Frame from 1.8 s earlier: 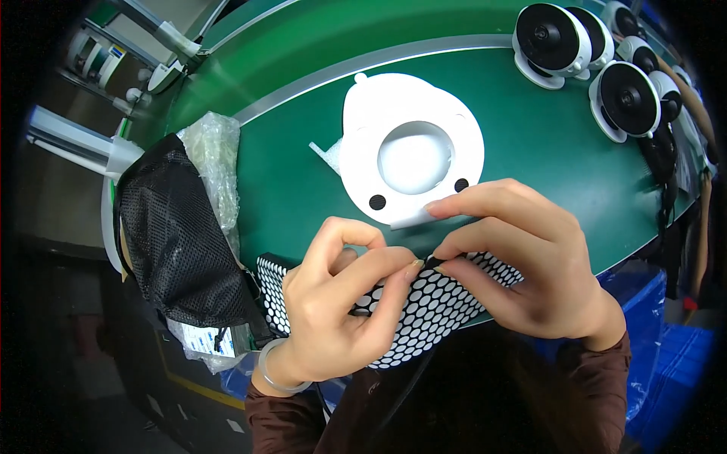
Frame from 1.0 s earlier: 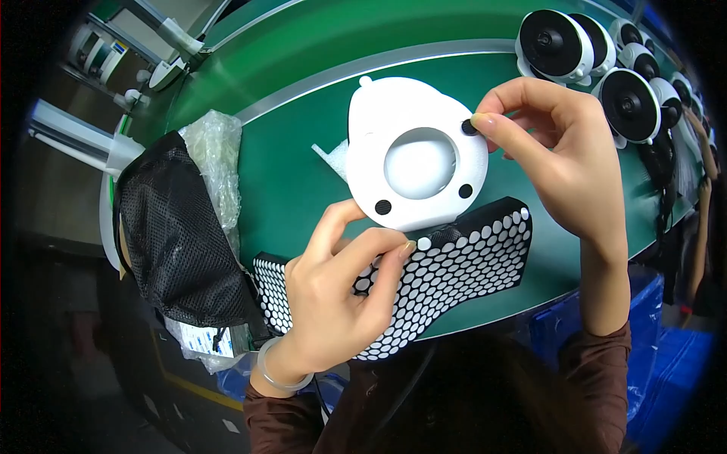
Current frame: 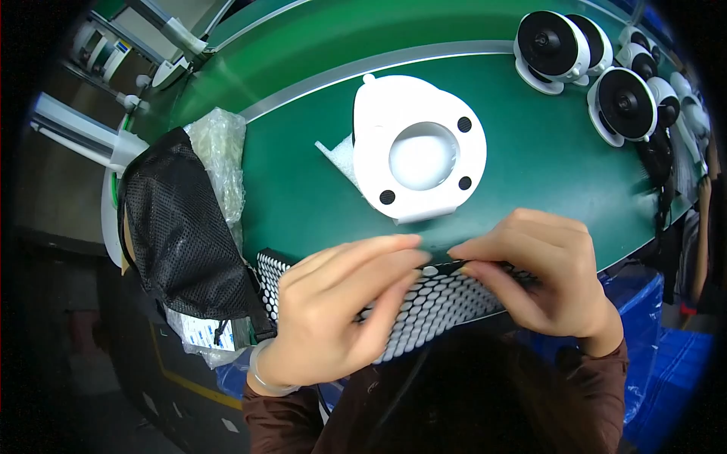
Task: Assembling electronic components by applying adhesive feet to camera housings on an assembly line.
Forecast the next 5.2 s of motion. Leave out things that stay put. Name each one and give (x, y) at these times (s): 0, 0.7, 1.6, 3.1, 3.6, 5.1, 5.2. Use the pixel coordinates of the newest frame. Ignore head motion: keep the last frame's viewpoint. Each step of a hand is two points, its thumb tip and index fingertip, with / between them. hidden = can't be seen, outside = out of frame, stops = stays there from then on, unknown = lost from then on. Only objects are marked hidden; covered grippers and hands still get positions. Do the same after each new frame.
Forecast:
white camera housing with black face: (418, 148) (418, 148) (418, 148) (409, 145) (312, 21) outside outside
white camera housing with black face: (550, 50) (550, 50) (550, 50) (550, 50) (550, 50) (548, 46) (528, 45)
black sheet of white adhesive dots: (423, 309) (439, 307) (440, 307) (406, 271) (395, 285) stops
white foam ring fixture: (341, 158) (341, 158) (341, 158) (341, 158) (341, 158) (399, 155) (399, 153)
left hand: (400, 283)/(414, 265) (415, 275)/(427, 264) (421, 265)/(429, 259) (398, 232)/(400, 220) (406, 257)/(408, 252) (422, 246)/(417, 243) (416, 246)/(411, 242)
right hand: (476, 276)/(469, 255) (476, 269)/(474, 257) (478, 256)/(477, 246) (395, 134)/(388, 101) (327, 35)/(323, 28) (540, 57)/(571, 17) (535, 46)/(555, 9)

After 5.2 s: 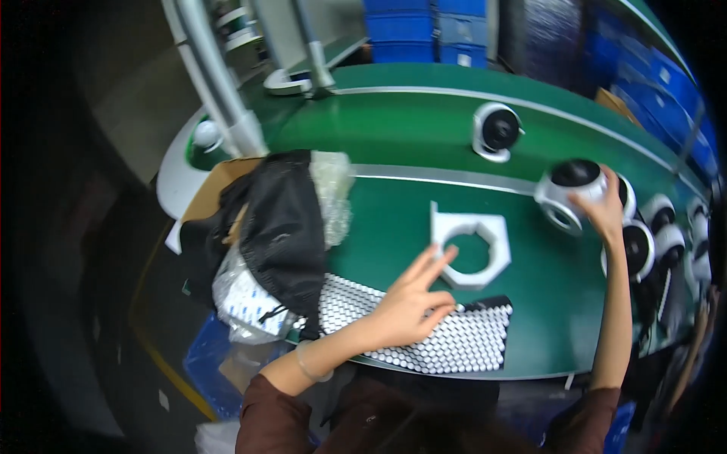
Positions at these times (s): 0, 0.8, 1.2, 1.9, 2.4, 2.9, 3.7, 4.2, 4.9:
white camera housing with black face: (570, 194) (483, 244) (483, 244) (483, 244) (483, 244) (490, 241) stops
black sheet of white adhesive dots: (426, 338) (428, 343) (434, 355) (440, 357) (437, 354) (443, 325) (442, 331) (448, 347) (447, 343)
white foam ring fixture: (469, 247) (444, 239) stops
round black adhesive foot: hidden hidden hidden (466, 325) (467, 321) (468, 269) stops
left hand: (451, 312)/(447, 309) (437, 323)/(439, 317) (452, 330)/(456, 323) (451, 325)/(451, 324) (450, 320)/(454, 319) (458, 291)/(458, 288) (438, 305)/(444, 300) (456, 314)/(462, 311) (459, 310)/(458, 309)
right hand: (574, 196)/(599, 166) (490, 304)/(489, 283) (485, 329)/(485, 321) (475, 331)/(482, 322) (479, 326)/(484, 321) (478, 270)/(482, 265) (498, 303)/(494, 288) (490, 323)/(489, 314) (487, 320)/(491, 311)

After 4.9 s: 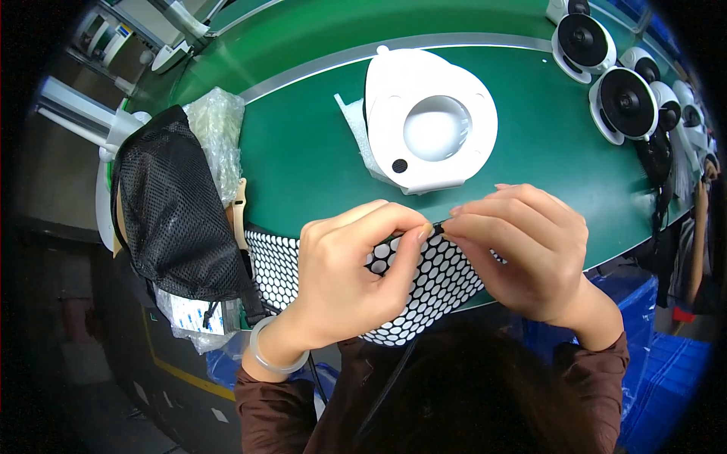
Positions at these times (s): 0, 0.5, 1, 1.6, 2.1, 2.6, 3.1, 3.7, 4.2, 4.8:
black sheet of white adhesive dots: (415, 289) (414, 287) (416, 287) (416, 259) (412, 260) (410, 265) (421, 290) (426, 296) (420, 290) (417, 288)
round black adhesive foot: (438, 227) (439, 223) (439, 225) (482, 160) (476, 162) stops
left hand: (417, 232)/(414, 230) (418, 226)/(416, 225) (414, 223)/(414, 223) (409, 207)/(411, 200) (412, 208)/(414, 199) (388, 225)/(391, 218) (420, 244)/(427, 234) (417, 245)/(430, 234) (418, 225)/(423, 219) (413, 230)/(417, 226)
right hand: (466, 234)/(467, 223) (467, 226)/(464, 217) (465, 223)/(465, 215) (493, 152)/(494, 149) (487, 156)/(488, 152) (509, 147)/(518, 136) (476, 252)/(475, 230) (469, 245)/(470, 230) (470, 244)/(468, 228) (462, 232)/(461, 219)

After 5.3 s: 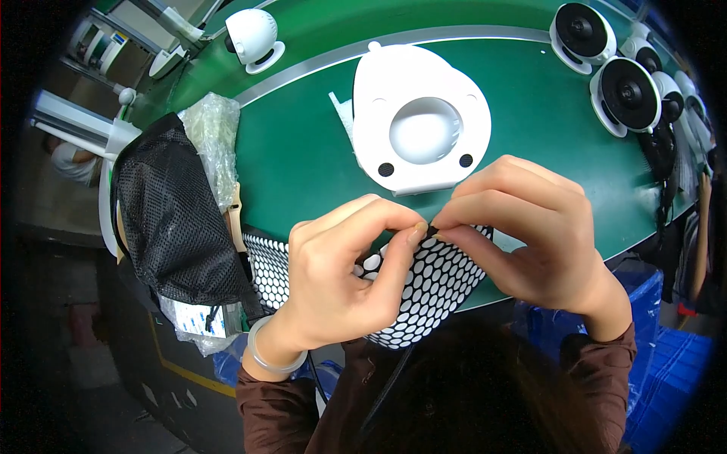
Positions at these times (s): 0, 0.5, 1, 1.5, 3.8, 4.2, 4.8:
white camera housing with black face: (421, 118) (421, 118) (421, 118) (419, 119) (415, 122) (415, 122) (409, 110)
black sheet of white adhesive dots: (411, 293) (410, 277) (409, 267) (405, 269) (407, 304) (387, 269) (390, 268)
round black adhesive foot: (432, 230) (493, 114) (467, 108) (475, 104) (468, 108) stops
round black adhesive foot: hidden hidden hidden hidden (435, 241) (416, 129) (390, 120)
left hand: (404, 232)/(407, 228) (401, 224)/(405, 221) (404, 217)/(405, 211) (407, 210)/(407, 203) (404, 249)/(416, 237) (377, 211)/(382, 202) (395, 195)/(393, 191)
right hand: (456, 233)/(453, 218) (511, 114)/(512, 110) (480, 102)/(481, 101) (484, 100)/(488, 100) (462, 243)/(461, 230) (452, 128)/(452, 112) (417, 111)/(422, 101)

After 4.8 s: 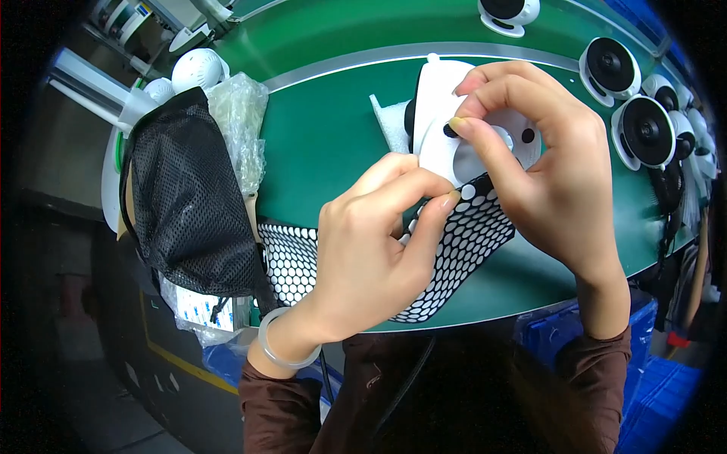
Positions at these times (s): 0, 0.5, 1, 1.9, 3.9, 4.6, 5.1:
white camera housing with black face: (466, 123) (477, 121) (327, 7) outside (602, 14) stops
black sheet of white adhesive dots: (429, 272) (436, 262) (315, 283) (322, 274) (426, 297) (446, 314) (457, 339)
left hand: (443, 201)/(441, 197) (444, 202)/(446, 193) (424, 290)/(432, 274) (420, 294)/(431, 281) (450, 259)/(453, 242) (480, 273)/(485, 260) (511, 288)/(508, 284)
right hand: (477, 125)/(484, 117) (463, 121)/(456, 102) (348, 23)/(347, 12) (478, 30)/(461, 28) unknown

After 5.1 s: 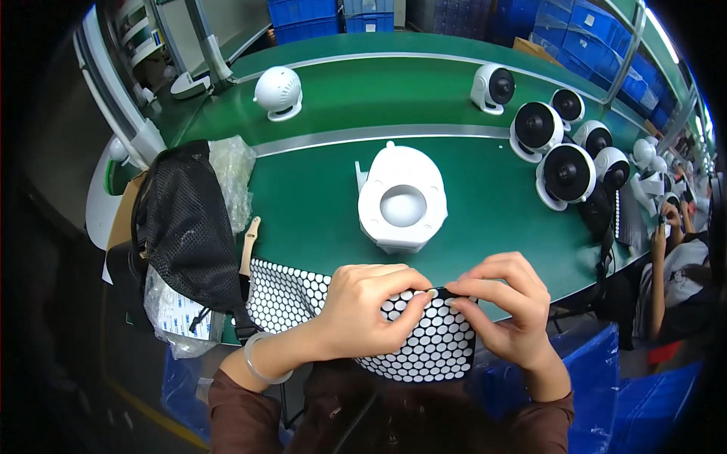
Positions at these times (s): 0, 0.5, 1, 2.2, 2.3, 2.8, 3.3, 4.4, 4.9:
black sheet of white adhesive dots: (386, 335) (377, 332) (359, 319) (369, 295) (370, 297) (383, 316) (383, 322) (370, 300) (371, 295)
round black adhesive foot: hidden (430, 286) (428, 286) (437, 238) (441, 237) stops
round black adhesive foot: hidden hidden hidden hidden hidden hidden (415, 281) hidden (451, 203)
left hand: (425, 295)/(423, 294) (419, 293)/(416, 293) (405, 282)/(404, 281) (390, 262)/(392, 255) (387, 265)/(387, 258) (394, 290)/(400, 279) (397, 288)/(397, 282) (383, 266)/(384, 260) (389, 256)/(389, 250)
right hand: (456, 301)/(457, 285) (448, 291)/(450, 283) (445, 283)/(445, 273) (445, 236)/(452, 235) (455, 233)/(463, 225) (429, 287)/(425, 269) (434, 288)/(432, 274) (446, 257)/(449, 246) (459, 198)/(461, 199)

